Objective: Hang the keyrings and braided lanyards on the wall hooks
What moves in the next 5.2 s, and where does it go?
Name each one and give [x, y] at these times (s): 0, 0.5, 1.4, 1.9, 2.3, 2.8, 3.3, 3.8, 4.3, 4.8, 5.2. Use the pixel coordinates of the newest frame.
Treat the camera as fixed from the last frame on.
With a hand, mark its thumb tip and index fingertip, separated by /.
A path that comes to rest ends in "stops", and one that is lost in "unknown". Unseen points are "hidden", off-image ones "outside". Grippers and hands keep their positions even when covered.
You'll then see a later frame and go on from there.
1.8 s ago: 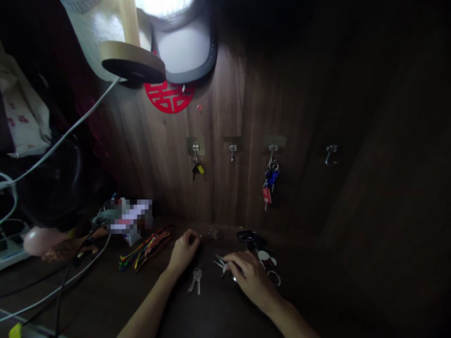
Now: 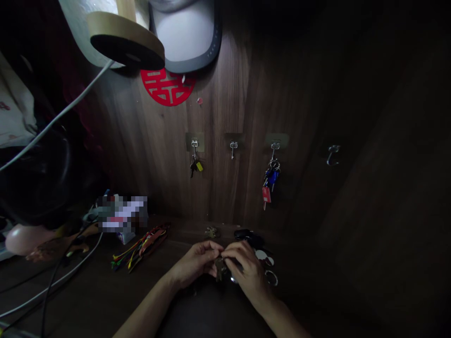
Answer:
small dark brass key bunch: [221, 265] [225, 262] [205, 233] [189, 205] [192, 166] stops
small brass keys on a ring: [211, 232] [211, 232] [211, 232] [211, 232] [211, 232] [211, 232] [211, 232] [211, 232] [211, 232] [209, 238] [207, 243]
left hand: [220, 251]/[223, 253] [224, 256]/[225, 254] [205, 234]/[206, 240] [191, 200]/[191, 198] [191, 164]/[189, 161] [193, 160]/[190, 155] [194, 169]/[192, 161] [188, 195]/[187, 187] [194, 232]/[197, 228] [212, 243]/[218, 235] [208, 243]/[209, 240]
right hand: [227, 257]/[222, 259] [230, 251]/[229, 257] [234, 249]/[228, 245] [233, 250]/[227, 246] [233, 252]/[226, 248] [233, 254]/[226, 250] [233, 253]/[226, 250] [233, 255]/[226, 251] [235, 252]/[229, 248] stops

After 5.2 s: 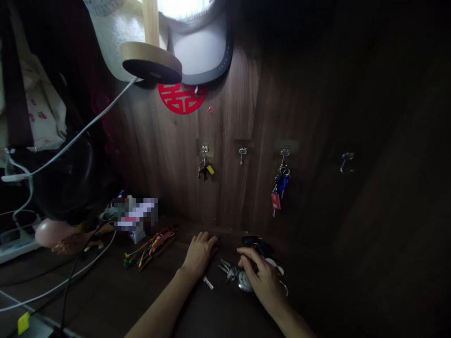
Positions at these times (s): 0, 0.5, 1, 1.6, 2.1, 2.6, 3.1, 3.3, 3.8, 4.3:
small brass keys on a ring: [215, 247] [224, 254] [234, 255] [233, 257] [234, 262] [234, 259] [237, 258] [235, 257] [205, 226] [197, 169]
left hand: [216, 247]/[216, 244] [225, 240]/[221, 246] [231, 247]/[227, 253] [231, 246]/[229, 252] [234, 249]/[231, 254] [236, 250]/[239, 261] [237, 257]/[237, 258] [234, 251]/[232, 254] [206, 216]/[206, 220] [199, 161]/[199, 164]
right hand: [244, 257]/[237, 253] [244, 256]/[237, 252] [236, 263]/[235, 245] [242, 260]/[236, 246] stops

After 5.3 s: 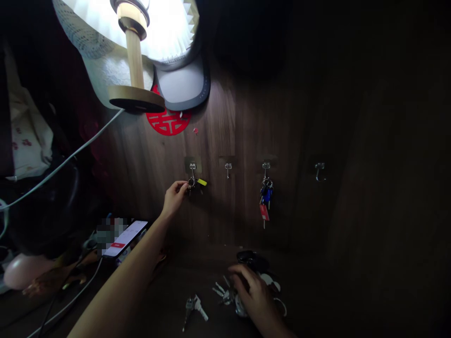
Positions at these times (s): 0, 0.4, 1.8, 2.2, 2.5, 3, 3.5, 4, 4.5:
ring of three silver keys: [194, 308] [194, 308] [194, 308] [198, 314] [198, 312] [207, 286] [221, 284] [224, 291] [229, 280]
left hand: [189, 183]/[188, 184] [188, 208]/[186, 208] [184, 303]/[198, 296] [191, 304]/[199, 302] [194, 308]/[199, 308] [210, 269]/[206, 277] [223, 265]/[219, 273] [224, 271]/[223, 281] [229, 280]/[226, 282]
right hand: [235, 275]/[228, 274] [235, 275]/[228, 274] [237, 278]/[230, 275] [238, 279]/[231, 277] [237, 280]/[230, 277] [236, 281]/[228, 279] [232, 288]/[226, 273] [238, 281]/[228, 274] [241, 275]/[235, 269]

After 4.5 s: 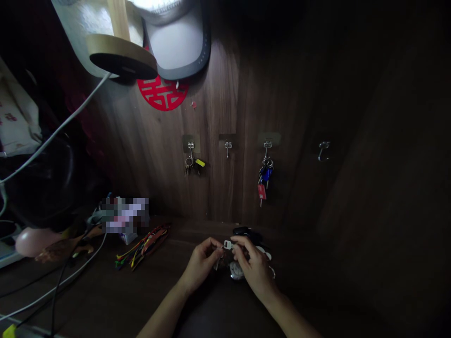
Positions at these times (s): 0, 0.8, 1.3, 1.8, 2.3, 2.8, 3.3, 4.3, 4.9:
ring of three silver keys: [225, 250] [226, 262] [226, 257] [224, 255] [202, 206] [190, 162] [192, 164] [190, 168] [190, 168]
left hand: [226, 250]/[223, 252] [226, 248]/[226, 252] [223, 249]/[224, 248] [223, 249]/[221, 255] [200, 200]/[198, 205] [188, 156]/[189, 160] [191, 161]/[189, 167] [205, 235]/[208, 235] [224, 271]/[228, 265]
right hand: [237, 246]/[231, 241] [233, 249]/[231, 256] [233, 246]/[232, 253] [231, 250]/[229, 257] [233, 251]/[230, 258] [233, 251]/[230, 259] [233, 253]/[230, 259] [238, 248]/[236, 255] [240, 247]/[237, 254]

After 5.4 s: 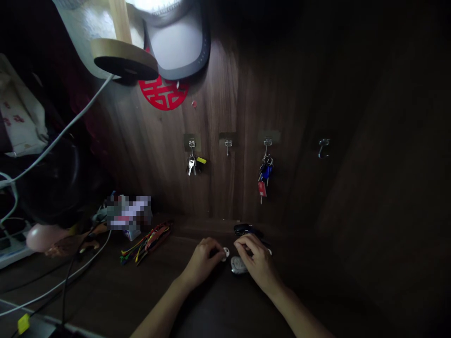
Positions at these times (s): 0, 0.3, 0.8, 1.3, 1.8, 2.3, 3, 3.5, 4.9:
fanned bunch of silver keys: [225, 254] [199, 244] [156, 244] [114, 250] [113, 255] [157, 252] [185, 250] [180, 244] [190, 162]
left hand: [224, 252]/[224, 255] [200, 234]/[200, 238] [159, 243]/[160, 247] [111, 237]/[117, 240] [115, 240]/[119, 245] [153, 239]/[154, 245] [188, 239]/[189, 246] [180, 240]/[184, 241] [167, 248]/[170, 253]
right hand: [239, 242]/[236, 250] [234, 251]/[228, 255] [202, 297]/[202, 258] outside [89, 332]/[76, 337] [164, 257]/[161, 256] [194, 237]/[195, 237] [191, 232]/[190, 231] [186, 148]/[187, 152]

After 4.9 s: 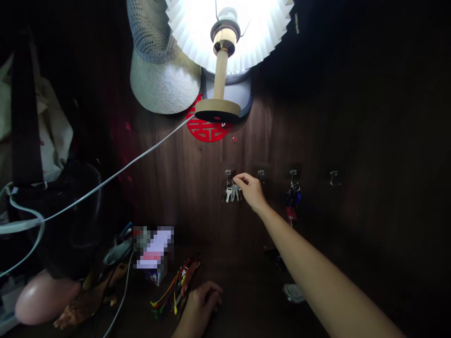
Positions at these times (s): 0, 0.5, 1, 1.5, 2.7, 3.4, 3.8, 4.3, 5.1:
keyring with grey car fob and white tags: [292, 290] [292, 290] [292, 290] [292, 290] [292, 290] [274, 298] [267, 298] [265, 305] [263, 310]
left hand: [222, 290]/[223, 296] [221, 288]/[221, 294] [218, 288]/[221, 292] [219, 290]/[222, 294] [203, 279]/[204, 274] [205, 284]/[207, 279] [206, 284]/[209, 280] [208, 284]/[211, 282] [234, 295]/[242, 297]
right hand: [235, 178]/[233, 182] [230, 182]/[229, 185] [243, 206]/[242, 202] [260, 245]/[257, 241] [307, 264]/[301, 254] [270, 283]/[259, 274] [278, 274]/[267, 271] [272, 280]/[262, 275] [257, 289]/[258, 289]

